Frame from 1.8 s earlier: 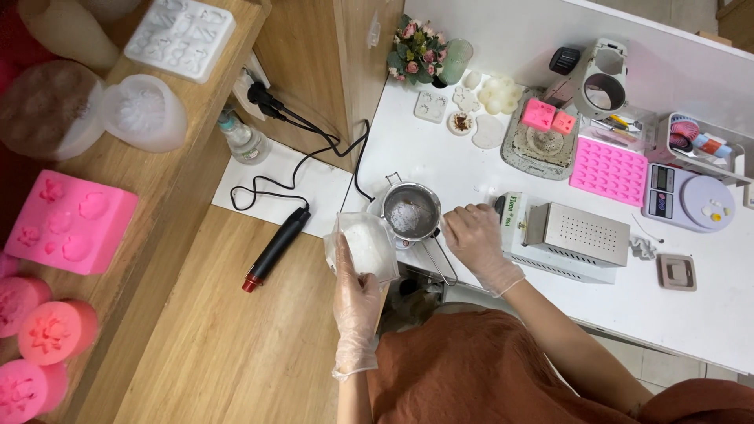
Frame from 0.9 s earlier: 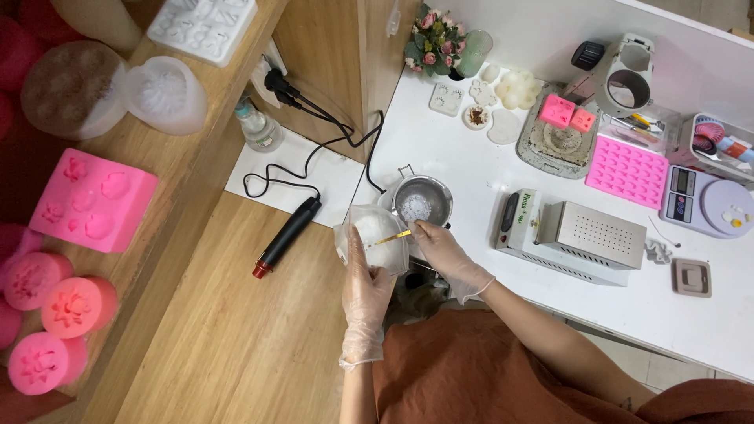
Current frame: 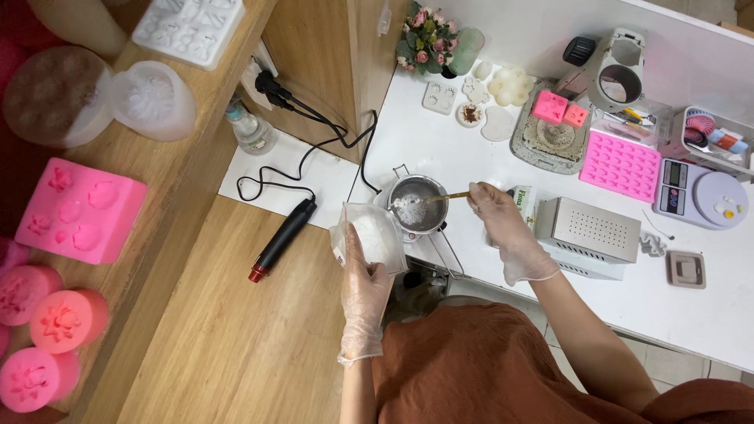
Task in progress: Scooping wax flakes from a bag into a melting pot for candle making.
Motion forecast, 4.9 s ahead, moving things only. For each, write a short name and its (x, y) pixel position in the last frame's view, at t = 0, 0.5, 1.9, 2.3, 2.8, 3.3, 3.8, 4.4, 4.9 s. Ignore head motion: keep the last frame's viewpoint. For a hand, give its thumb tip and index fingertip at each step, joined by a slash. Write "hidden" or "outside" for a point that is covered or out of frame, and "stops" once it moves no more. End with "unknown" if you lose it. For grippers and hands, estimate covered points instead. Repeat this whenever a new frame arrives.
small gold spoon: (442, 197) (441, 200) (396, 227) (414, 213) (441, 211) (386, 219) (384, 225) (415, 216) (446, 206)
right hand: (470, 188)/(465, 193) (452, 209)/(460, 212) (426, 215)/(418, 218) (447, 200)/(441, 201) (454, 212)/(461, 214) (397, 227)/(405, 226) (407, 216)/(400, 224) (449, 203)/(440, 214) (461, 211)/(472, 221)

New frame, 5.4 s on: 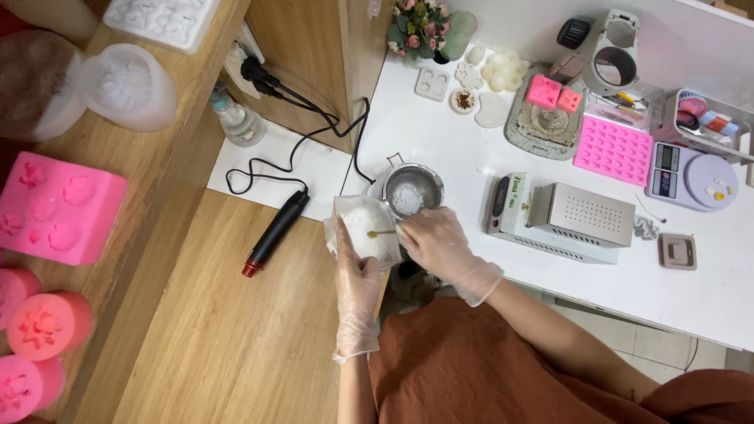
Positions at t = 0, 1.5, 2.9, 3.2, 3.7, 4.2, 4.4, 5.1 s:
small gold spoon: (388, 232) (433, 200) (371, 225) (383, 222) (425, 192) (436, 196) (422, 193) (373, 232)
right hand: (399, 230)/(408, 236) (469, 191)/(461, 196) (394, 212)/(388, 225) (409, 210)/(401, 221) (460, 185)/(452, 191) (445, 200)/(454, 205) (443, 192)/(452, 206) (387, 225)/(385, 228)

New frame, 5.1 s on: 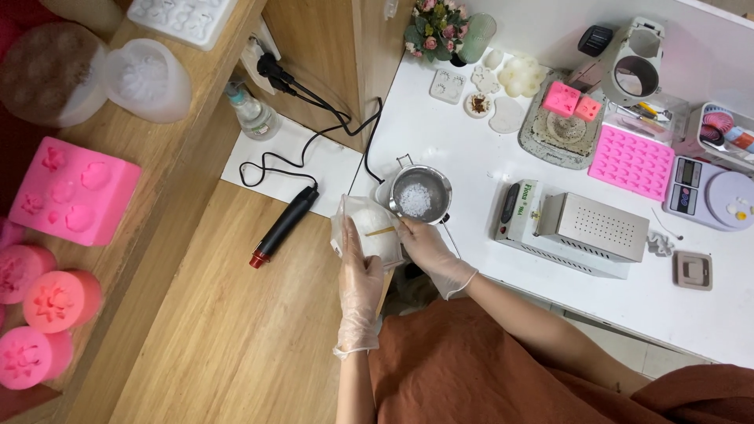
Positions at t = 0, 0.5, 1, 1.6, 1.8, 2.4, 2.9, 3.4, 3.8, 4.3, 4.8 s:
clear plastic bag of white wax flakes: (369, 232) (371, 232) (373, 231) (373, 231) (373, 231) (370, 233) (371, 233) (370, 232) (372, 234) (365, 238) (355, 243)
small gold spoon: (382, 231) (396, 227) (433, 205) (453, 190) (419, 210) (385, 235) (395, 233) (427, 207) (450, 203) (387, 245) (370, 241)
left hand: (371, 260)/(344, 215) (374, 260)/(347, 214) (375, 260)/(345, 215) (375, 260)/(346, 215) (375, 260)/(346, 215) (374, 261)/(345, 216) (373, 261)/(344, 218) (374, 261)/(345, 215) (374, 262)/(346, 215) (366, 269)/(338, 222) (359, 271)/(351, 230)
right hand: (396, 225)/(393, 228) (424, 217)/(419, 222) (468, 196)/(462, 200) (463, 197)/(470, 206) (445, 205)/(450, 218) (401, 229)/(397, 231) (420, 224)/(415, 228) (465, 201)/(455, 208) (464, 209)/(474, 218) (402, 242)/(412, 249) (386, 231)/(383, 234)

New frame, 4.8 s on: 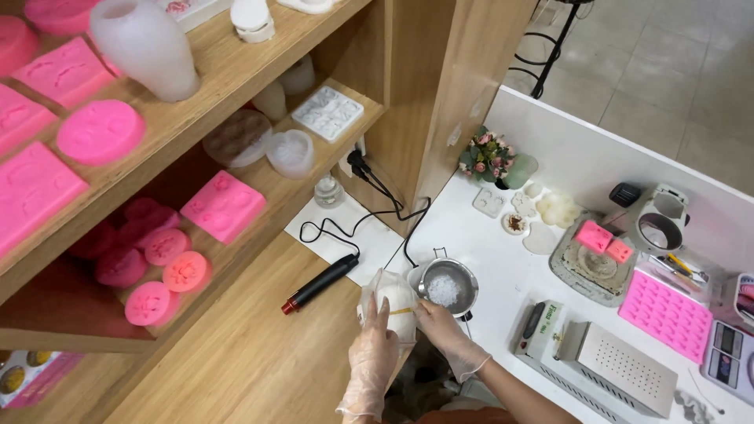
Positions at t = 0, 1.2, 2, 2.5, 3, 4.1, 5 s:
clear plastic bag of white wax flakes: (390, 306) (399, 305) (400, 319) stops
small gold spoon: (401, 311) (476, 287) (406, 310) (407, 316) (408, 320) (415, 317) hidden
right hand: (417, 304)/(413, 307) (505, 292)/(495, 299) (421, 312)/(424, 321) (407, 318)/(411, 322) (424, 320)/(419, 323) (440, 314)/(433, 317) (491, 315)/(496, 316)

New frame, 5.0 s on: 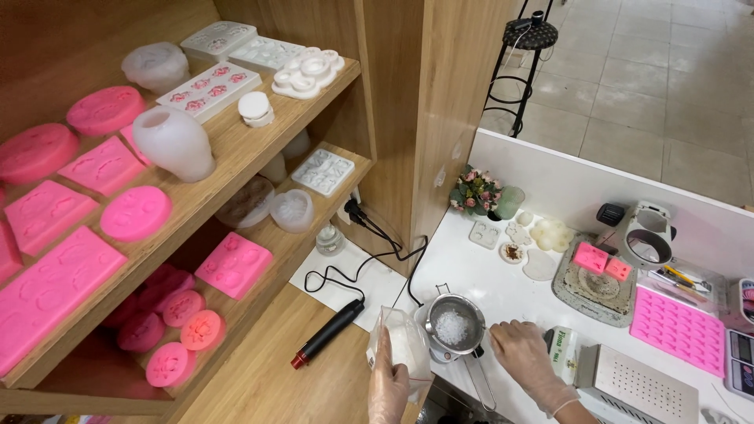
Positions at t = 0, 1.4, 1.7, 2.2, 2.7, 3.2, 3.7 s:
left hand: (400, 371)/(379, 328) (394, 363)/(386, 319) (360, 338)/(351, 308) (316, 341)/(295, 322) (388, 359)/(395, 335) (267, 367)/(235, 343) (271, 409)/(256, 387)
right hand: (492, 332)/(498, 333) (412, 341)/(416, 347) (414, 338)/(421, 346) (415, 339)/(418, 341) (423, 334)/(429, 337) (431, 328)/(442, 335) (427, 329)/(437, 334)

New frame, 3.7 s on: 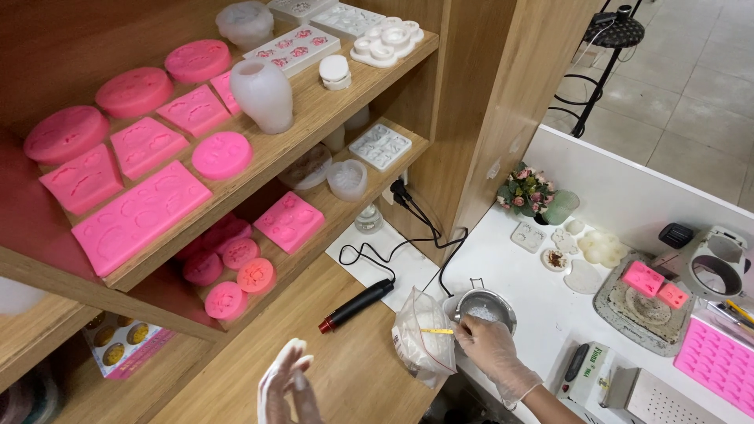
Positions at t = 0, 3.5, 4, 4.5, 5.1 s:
clear plastic bag of white wax flakes: (423, 337) (423, 337) (433, 309) (432, 308) (430, 315)
right hand: (453, 325)/(462, 333) (473, 312)/(468, 290) (452, 318)/(455, 295) (447, 334)/(444, 318) (445, 324)/(448, 312)

